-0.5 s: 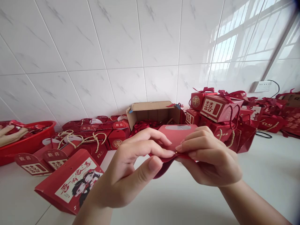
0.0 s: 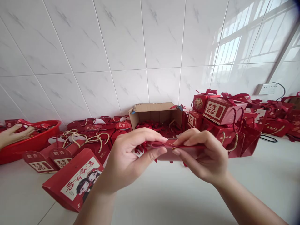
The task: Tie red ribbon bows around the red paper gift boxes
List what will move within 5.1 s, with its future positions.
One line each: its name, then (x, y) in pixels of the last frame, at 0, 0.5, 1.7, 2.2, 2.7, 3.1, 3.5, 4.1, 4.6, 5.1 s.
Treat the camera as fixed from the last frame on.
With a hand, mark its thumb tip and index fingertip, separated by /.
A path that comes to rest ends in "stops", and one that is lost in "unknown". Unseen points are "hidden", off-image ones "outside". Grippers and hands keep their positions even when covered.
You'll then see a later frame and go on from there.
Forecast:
plain red paper gift box: (176, 151) (167, 171) (281, 170) (262, 163) stops
red gift box with cartoon couple: (75, 180) (75, 180) (75, 180) (78, 186) (131, 161) (134, 155) (133, 155) (132, 156) (118, 145) (118, 145)
dark red handle strap: hidden hidden hidden hidden hidden hidden hidden hidden (170, 115) (158, 122)
long red satin ribbon: hidden hidden (189, 158) (189, 158) (189, 158) (189, 158) (189, 158) (189, 158) (181, 154) (173, 158)
left hand: (164, 150)/(167, 143) (165, 145)/(172, 149) (116, 126)/(115, 114) (75, 171)/(66, 160) (128, 150)/(119, 136) (133, 151)/(125, 144) (131, 152)/(124, 146) (132, 153)/(125, 146) (118, 132)/(114, 130) (164, 137)/(163, 144)
right hand: (178, 150)/(187, 147) (164, 152)/(159, 152) (289, 145)/(290, 143) unknown

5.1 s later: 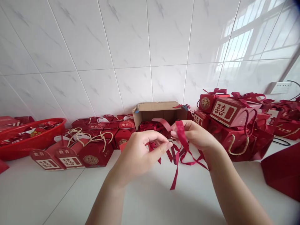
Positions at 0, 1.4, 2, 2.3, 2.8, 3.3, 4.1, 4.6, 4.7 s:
red gift box with cartoon couple: (124, 147) (124, 147) (124, 147) (124, 147) (137, 159) (156, 140) (157, 146) (163, 148) (163, 146)
dark red handle strap: (164, 124) (191, 128) (199, 131) (206, 133) (179, 115) (176, 113) (179, 119) (176, 112) (176, 113)
long red satin ribbon: (178, 161) (163, 186) stops
left hand: (171, 142)/(169, 149) (174, 147)/(175, 148) (176, 152)/(186, 156) (179, 154)/(184, 160) (133, 151)/(134, 136) (148, 122)/(137, 108) (152, 127)/(152, 131) (158, 135)/(161, 136) (159, 139)/(163, 139)
right hand: (172, 135)/(173, 134) (184, 149)/(182, 145) (186, 158)/(185, 153) (193, 164)/(188, 161) (171, 137)/(171, 134) (163, 134)/(164, 133) (162, 138)/(165, 136) (168, 136)/(178, 124) (169, 139)/(182, 120)

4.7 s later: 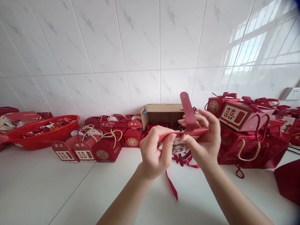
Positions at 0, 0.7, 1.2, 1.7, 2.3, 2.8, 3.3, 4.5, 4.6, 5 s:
red gift box with cartoon couple: (178, 141) (185, 137) (190, 139) (190, 137) (188, 136) (187, 136) (191, 132) (177, 145) (177, 145) (175, 152)
dark red handle strap: (188, 112) (167, 141) (170, 144) (170, 143) (170, 145) (172, 148) (176, 166) (174, 131) stops
left hand: (172, 135)/(177, 135) (163, 138)/(165, 139) (159, 137)/(176, 135) (168, 139)/(185, 135) (170, 141)/(182, 145) (170, 143)/(184, 146) (170, 161)/(194, 160) (166, 135)/(167, 126) (167, 136)/(166, 124) (168, 137)/(167, 126)
right hand: (181, 136)/(194, 119) (181, 143)/(195, 147) (180, 141)/(194, 144) (178, 145)/(193, 148) (179, 147)/(192, 150) (180, 144)/(192, 150) (190, 148)/(199, 162) (179, 137)/(190, 142) (181, 136)/(192, 145) (174, 139)/(177, 127)

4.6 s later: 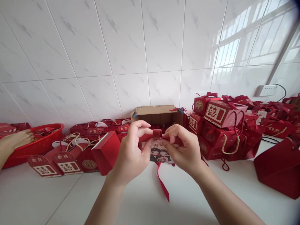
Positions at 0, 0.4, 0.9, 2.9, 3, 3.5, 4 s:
red gift box with cartoon couple: (159, 149) (159, 156) (218, 170) hidden (249, 156) stops
plain red paper gift box: (106, 152) (106, 152) (106, 152) (113, 154) (125, 151) (162, 145) (161, 151)
dark red handle strap: (157, 134) (158, 134) (226, 141) hidden hidden (257, 137) (257, 137)
left hand: (153, 139)/(150, 128) (153, 140)/(152, 130) (149, 139)/(145, 119) (114, 143)/(106, 142) (121, 135)/(113, 130) (154, 131)/(147, 116) (156, 126)/(154, 125)
right hand: (164, 138)/(174, 146) (159, 142)/(162, 130) (217, 149)/(215, 145) unknown

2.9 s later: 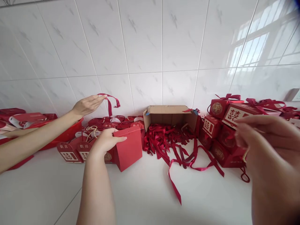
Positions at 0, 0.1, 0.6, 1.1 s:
plain red paper gift box: (128, 148) (140, 147) (182, 144) (180, 151)
left hand: (130, 138)/(123, 136) (138, 131)/(130, 125) (175, 130)/(166, 114) (177, 125)/(173, 124)

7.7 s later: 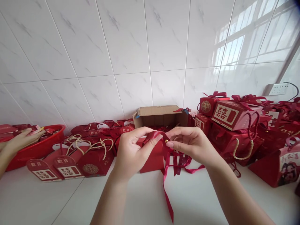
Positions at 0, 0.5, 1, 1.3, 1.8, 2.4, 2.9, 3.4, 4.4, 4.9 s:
plain red paper gift box: (153, 158) (153, 158) (153, 158) (153, 158) (153, 158) (156, 144) (168, 150) (168, 150) (172, 146) (172, 149)
dark red handle strap: (158, 136) (200, 155) (207, 187) (192, 182) (178, 165) (173, 153) (167, 168) (166, 167) (156, 126) (158, 135)
left hand: (161, 136)/(162, 138) (172, 191)/(180, 168) (173, 157)/(179, 158) (165, 151)/(171, 154) (149, 135)/(143, 120) (153, 134)/(148, 129) (161, 131)/(156, 130) (162, 133)/(161, 133) (151, 130)/(156, 122) (155, 131)/(155, 129)
right hand: (169, 146)/(164, 139) (183, 138)/(184, 137) (182, 162)/(181, 162) (175, 156)/(173, 155) (177, 139)/(175, 139) (170, 138)/(168, 139) (175, 135)/(172, 138) (174, 135)/(171, 136) (172, 135)/(183, 133) (170, 146)/(180, 144)

